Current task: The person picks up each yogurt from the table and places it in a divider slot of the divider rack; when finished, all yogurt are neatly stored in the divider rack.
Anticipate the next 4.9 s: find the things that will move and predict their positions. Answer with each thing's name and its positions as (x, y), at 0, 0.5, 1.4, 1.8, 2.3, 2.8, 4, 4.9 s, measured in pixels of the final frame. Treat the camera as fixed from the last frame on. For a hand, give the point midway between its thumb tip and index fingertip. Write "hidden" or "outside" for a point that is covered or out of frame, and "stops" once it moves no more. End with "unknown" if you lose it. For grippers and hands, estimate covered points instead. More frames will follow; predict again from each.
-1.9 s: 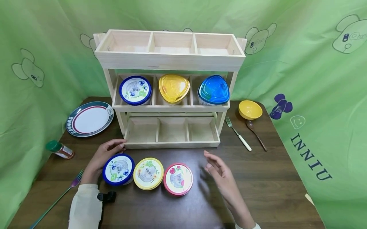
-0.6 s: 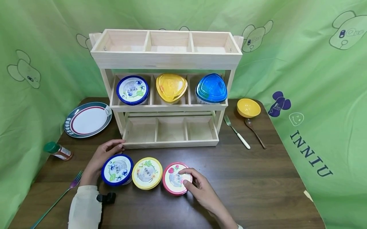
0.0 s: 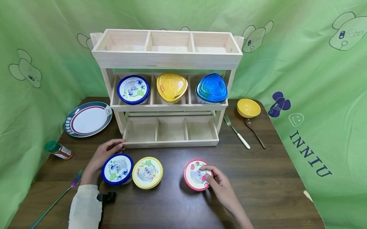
red-rimmed yogurt tub: (198, 175) (222, 160) (230, 140) (222, 134) (214, 133) (205, 129) (201, 128) (201, 126)
right hand: (205, 174) (231, 161) (238, 142) (230, 135) (223, 133) (214, 129) (212, 127) (212, 137)

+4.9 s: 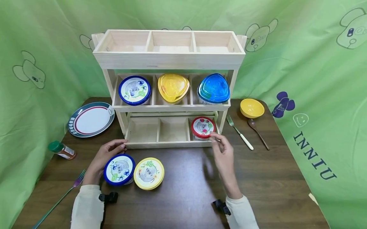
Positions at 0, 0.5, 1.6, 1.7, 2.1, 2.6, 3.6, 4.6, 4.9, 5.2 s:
yellow-rimmed yogurt tub: (149, 174) (149, 174) (149, 174) (149, 175) (172, 171) (199, 154) (187, 130) (174, 127) (172, 128) (171, 128)
right hand: (214, 138) (182, 151) (155, 173) (156, 173) (179, 170) (207, 154) (197, 131) (181, 127) (179, 129) (183, 135)

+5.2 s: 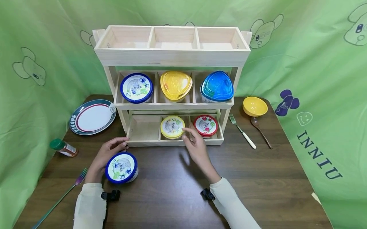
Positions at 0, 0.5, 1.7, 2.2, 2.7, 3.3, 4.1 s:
blue-rimmed yogurt tub: (122, 167) (122, 167) (122, 167) (121, 167) (136, 170) (166, 154) (148, 133)
right hand: (186, 133) (179, 141) (134, 165) (127, 168) (143, 169) (175, 154) (157, 133)

